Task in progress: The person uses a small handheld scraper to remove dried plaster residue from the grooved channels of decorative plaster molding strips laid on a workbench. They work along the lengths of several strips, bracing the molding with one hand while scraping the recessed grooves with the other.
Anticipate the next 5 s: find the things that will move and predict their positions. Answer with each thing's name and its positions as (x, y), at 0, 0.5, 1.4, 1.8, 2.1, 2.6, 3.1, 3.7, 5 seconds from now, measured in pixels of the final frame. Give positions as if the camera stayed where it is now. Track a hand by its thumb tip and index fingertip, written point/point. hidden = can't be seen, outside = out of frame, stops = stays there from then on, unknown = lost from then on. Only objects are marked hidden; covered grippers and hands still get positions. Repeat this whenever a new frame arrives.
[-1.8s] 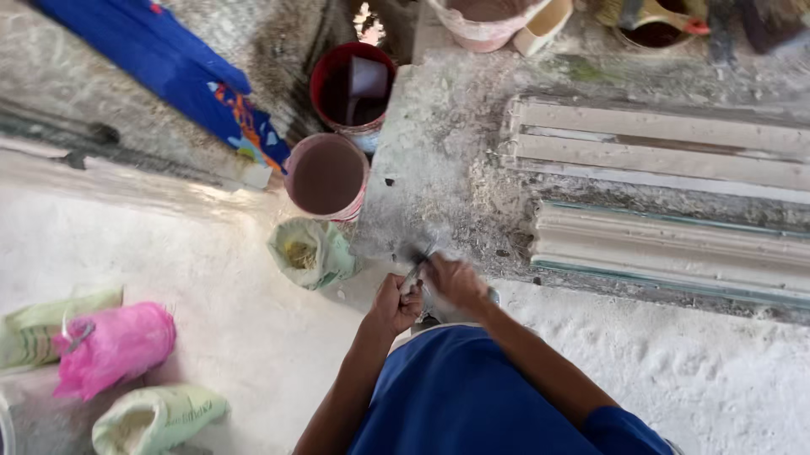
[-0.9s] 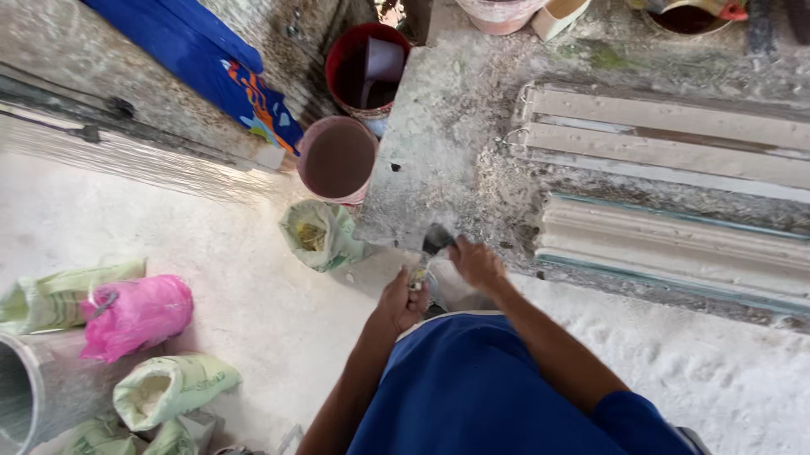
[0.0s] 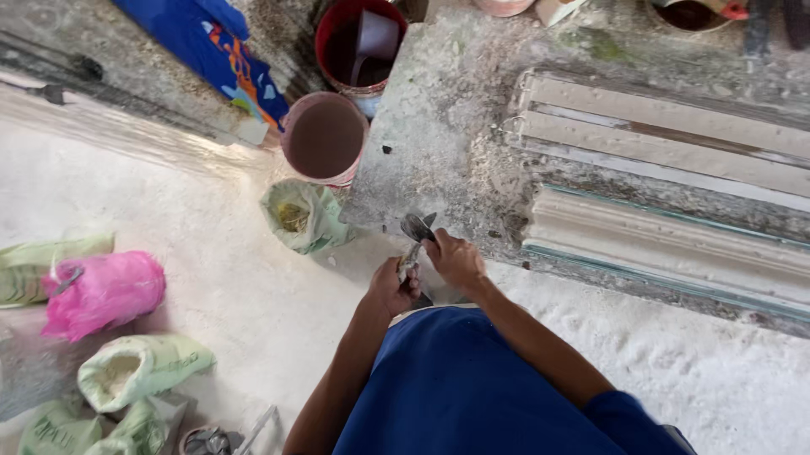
red-handled scraper: (427, 234) (430, 236) (444, 228) (447, 231) (447, 244) (430, 243) (449, 224) (445, 220) (441, 225)
putty knife with crusted yellowish handle: (409, 259) (409, 261) (403, 255) (415, 261) (431, 247) (417, 248) (420, 234) (422, 232) (422, 241)
dark wide-bladed putty knife: (419, 298) (416, 307) hidden hidden (441, 280) (398, 288) (386, 280) (379, 276) (385, 288)
left hand: (401, 254)/(412, 264) (406, 255)/(418, 261) (398, 258)/(402, 265) (400, 257)/(401, 273) (416, 224)/(424, 239) (420, 256)/(416, 257) (419, 253)/(416, 260) (417, 248)/(409, 252) (422, 257)/(409, 257)
right hand: (428, 245)/(440, 243) (422, 249)/(435, 249) (438, 236)/(444, 237) (440, 249)/(450, 221) (434, 260)/(449, 251) (440, 246)/(448, 252) (442, 229)/(457, 237) stops

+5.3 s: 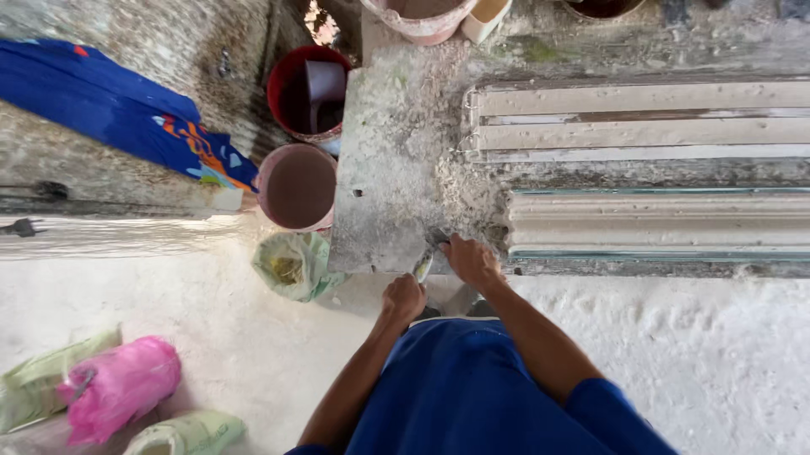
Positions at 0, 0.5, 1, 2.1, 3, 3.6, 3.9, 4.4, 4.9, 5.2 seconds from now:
red-handled scraper: (443, 240) (434, 250) (409, 190) (302, 134) (354, 157) (387, 238) (388, 228) (393, 225) (401, 215) (396, 221)
putty knife with crusted yellowish handle: (424, 263) (429, 268) (394, 208) (292, 144) (327, 175) (370, 248) (369, 237) stops
dark wide-bladed putty knife: hidden hidden hidden (283, 193) (308, 205) hidden hidden hidden hidden hidden
water tap: (225, 66) (225, 66) (225, 66) (232, 74) (210, 73) stops
left hand: (422, 283)/(409, 284) (425, 285)/(417, 282) (398, 222)/(388, 220) (227, 82)/(230, 70) (319, 189)/(330, 188) (370, 256)/(370, 259) (361, 249)/(359, 255) (366, 256)/(361, 251) (359, 255)/(357, 245) (352, 265)/(355, 243)
right hand: (433, 255)/(447, 255) (440, 253)/(454, 253) (393, 194)/(418, 188) (290, 140)/(310, 137) (339, 157)/(360, 165) (382, 244)/(396, 248) (388, 229)/(398, 244) (395, 221)/(404, 239) (392, 219)/(405, 233) (391, 226)/(406, 241)

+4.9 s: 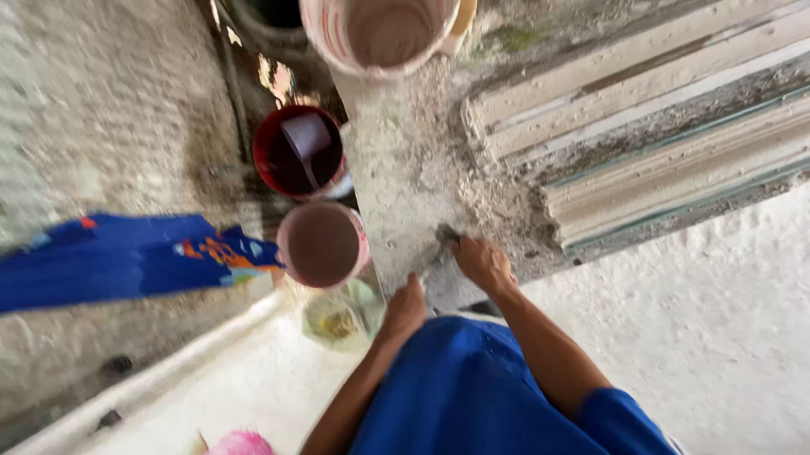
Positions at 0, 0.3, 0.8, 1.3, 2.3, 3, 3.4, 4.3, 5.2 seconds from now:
red-handled scraper: (452, 238) (448, 244) (438, 254) (473, 246) (715, 22) (594, 87) (505, 172) (491, 192) (493, 166)
putty knife with crusted yellowish handle: (432, 264) (429, 267) (424, 269) (429, 264) outside outside stops
left hand: (420, 287)/(413, 278) (417, 300)/(411, 277) (413, 294)/(409, 271) (409, 299)/(404, 277) (554, 107)/(553, 134) (468, 165)/(432, 163) (477, 162)/(470, 175) (500, 147)/(487, 158) (471, 170)/(467, 183)
right hand: (446, 245)/(461, 252) (448, 252)/(465, 259) (442, 257)/(459, 259) (467, 255)/(481, 266) outside (601, 103)/(580, 82) (511, 188)/(499, 169) (486, 198)/(489, 178) (488, 177)/(487, 163)

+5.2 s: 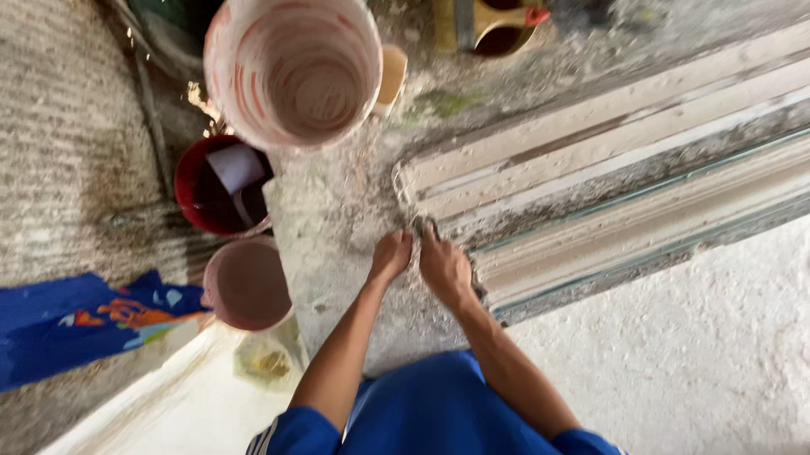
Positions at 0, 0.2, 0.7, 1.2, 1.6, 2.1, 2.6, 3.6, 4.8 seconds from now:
red-handled scraper: (429, 230) (426, 231) (431, 228) (427, 224) (421, 205) (412, 202) (409, 196) (419, 195) (423, 223)
left hand: (410, 227)/(406, 238) (410, 237)/(409, 238) (430, 265)/(429, 259) (418, 261)/(421, 255) (404, 186)/(390, 193) (419, 171)/(412, 178) (420, 172)/(406, 172) (414, 163)/(402, 166) (429, 199)/(413, 204)
right hand: (424, 242)/(424, 225) (428, 247)/(426, 231) (433, 237)/(429, 232) (425, 233)/(424, 217) (417, 225)/(419, 210) (407, 212)/(406, 196) (404, 201)/(405, 190) (410, 208)/(413, 207) (418, 239)/(418, 227)

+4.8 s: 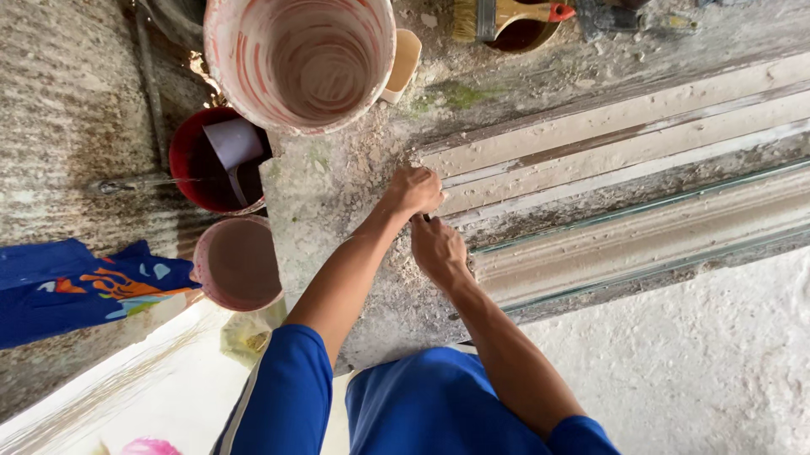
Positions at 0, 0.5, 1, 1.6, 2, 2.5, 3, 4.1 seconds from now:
red-handled scraper: (425, 219) (432, 252) (404, 247) (429, 260) (394, 281) (395, 285) (385, 253) (353, 218)
left hand: (434, 194)/(417, 198) (415, 196)/(410, 196) (464, 230)/(454, 243) (360, 225)/(353, 208) (383, 149)/(382, 118) (382, 144)/(396, 131) (361, 152)/(380, 148) (339, 176)/(359, 173)
right hand: (419, 235)/(420, 223) (429, 261)/(427, 236) (395, 207)/(394, 202) (421, 281)/(421, 259) (390, 280)/(395, 252) (386, 293)/(398, 259) (383, 252)/(382, 219) (345, 226)/(344, 221)

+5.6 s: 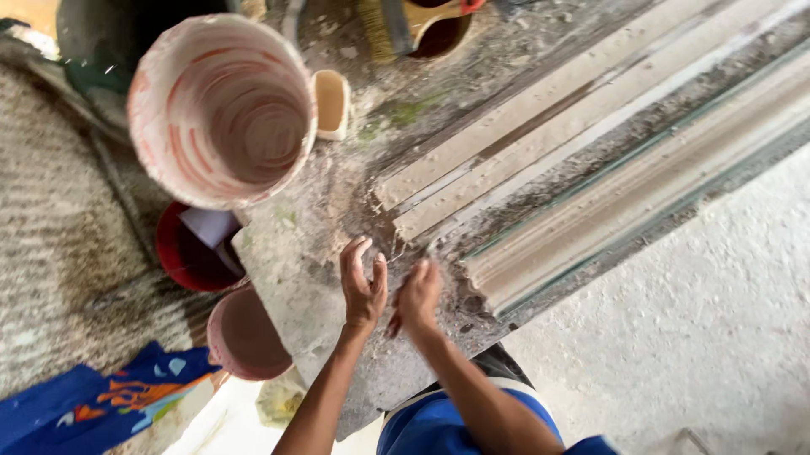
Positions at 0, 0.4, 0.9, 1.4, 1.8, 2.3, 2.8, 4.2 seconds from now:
red-handled scraper: (400, 310) (577, 182) (634, 149) (733, 84) outside outside outside outside
left hand: (377, 255)/(366, 241) (391, 268)/(384, 272) (540, 187)/(528, 161) (684, 80)/(647, 41) (643, 102)/(613, 63) (724, 13)/outside outside outside
right hand: (439, 250)/(432, 246) (588, 152)/(567, 171) (668, 93)/(645, 107) (784, 22)/(755, 36) outside outside outside outside

